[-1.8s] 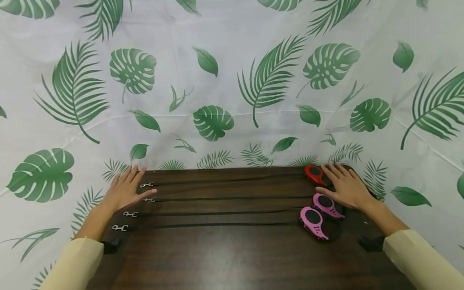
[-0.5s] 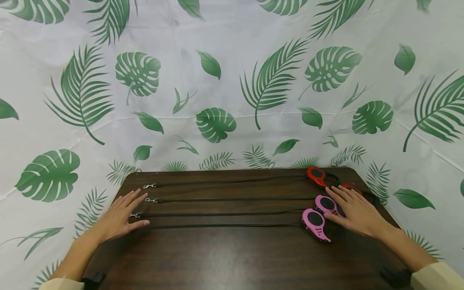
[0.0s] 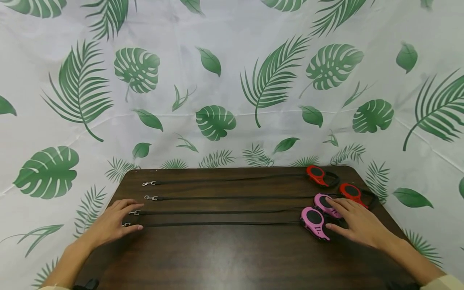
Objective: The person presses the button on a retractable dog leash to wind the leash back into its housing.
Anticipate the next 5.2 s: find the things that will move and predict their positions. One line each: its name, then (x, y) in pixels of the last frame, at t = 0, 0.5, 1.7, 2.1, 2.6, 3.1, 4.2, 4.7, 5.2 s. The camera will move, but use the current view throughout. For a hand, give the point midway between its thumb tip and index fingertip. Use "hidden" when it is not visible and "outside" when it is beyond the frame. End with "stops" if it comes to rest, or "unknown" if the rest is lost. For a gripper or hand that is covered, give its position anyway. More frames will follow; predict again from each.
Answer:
pink retractable dog leash: (317, 222) (317, 222) (317, 222) (317, 223) (318, 221) (320, 217) (319, 212) (326, 207) (330, 202)
left hand: (145, 216) (142, 225) (140, 227) (139, 227) (137, 222) (142, 217) (137, 209) (141, 204) (144, 201)
right hand: (328, 213) (330, 224) (322, 232) (322, 231) (323, 228) (325, 220) (325, 204) (333, 195) (339, 190)

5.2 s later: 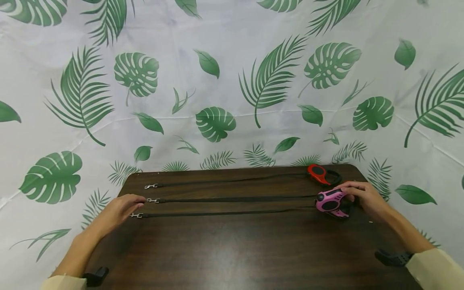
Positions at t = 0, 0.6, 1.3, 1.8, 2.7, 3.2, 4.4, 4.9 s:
pink retractable dog leash: (331, 201) (333, 200) (333, 200) (332, 196) (325, 194) (320, 195) (308, 197) (302, 197)
left hand: (146, 203) (147, 203) (150, 201) (151, 201) (156, 201) (158, 200) (171, 199) (174, 200)
right hand: (341, 188) (341, 186) (342, 188) (339, 183) (331, 184) (326, 185) (314, 188) (309, 188)

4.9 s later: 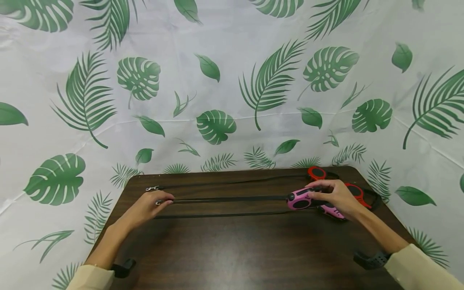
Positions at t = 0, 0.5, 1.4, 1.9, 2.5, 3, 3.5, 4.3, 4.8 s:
pink retractable dog leash: (302, 199) (299, 201) (291, 203) (283, 205) (279, 206) (273, 208) (269, 209) (263, 210) (259, 211)
left hand: (175, 201) (179, 201) (186, 202) (190, 202) (196, 203) (200, 203) (204, 205) (210, 207) (214, 208)
right hand: (309, 190) (305, 192) (299, 195) (291, 197) (286, 199) (280, 200) (276, 202) (270, 204) (266, 204)

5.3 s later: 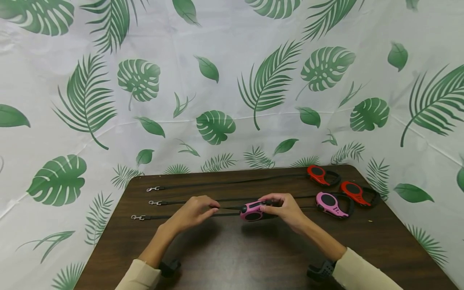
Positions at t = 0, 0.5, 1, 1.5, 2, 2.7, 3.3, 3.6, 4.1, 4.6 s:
pink retractable dog leash: (256, 210) (252, 211) (251, 212) (250, 213) (250, 213) (248, 218) (238, 227) (234, 233) (226, 240) (222, 243)
left hand: (220, 209) (226, 210) (231, 212) (235, 212) (238, 211) (240, 217) (234, 223) (229, 227) (222, 234) (218, 235)
right hand: (262, 204) (259, 205) (258, 205) (257, 206) (257, 207) (254, 210) (244, 216) (241, 221) (235, 227) (233, 232)

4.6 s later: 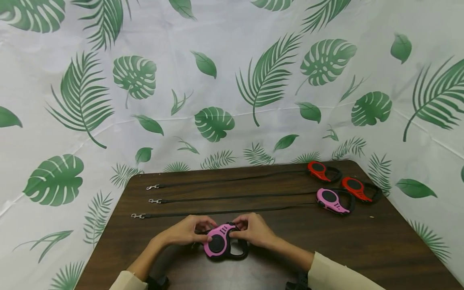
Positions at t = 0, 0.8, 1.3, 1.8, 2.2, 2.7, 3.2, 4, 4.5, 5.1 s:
left hand: (218, 233) (216, 237) (207, 230) (189, 215) (179, 213) (170, 213) (163, 214) (158, 217) stops
right hand: (233, 230) (235, 232) (244, 229) (268, 219) (285, 214) (306, 209) (322, 207) (337, 207) stops

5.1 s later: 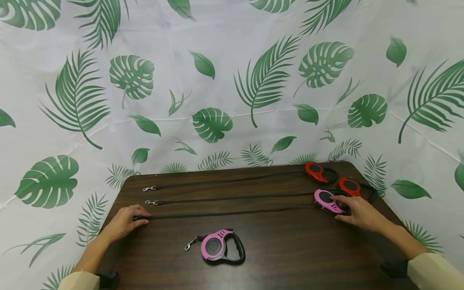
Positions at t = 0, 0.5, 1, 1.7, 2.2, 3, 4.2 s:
pink retractable dog leash: (331, 201) (329, 200) (330, 201) (332, 197) (334, 197) (337, 196) (341, 194)
left hand: (152, 219) (150, 218) (150, 218) (145, 211) (144, 210) (145, 207) (145, 206)
right hand: (334, 208) (334, 207) (335, 207) (336, 200) (336, 195) (342, 186) (346, 185)

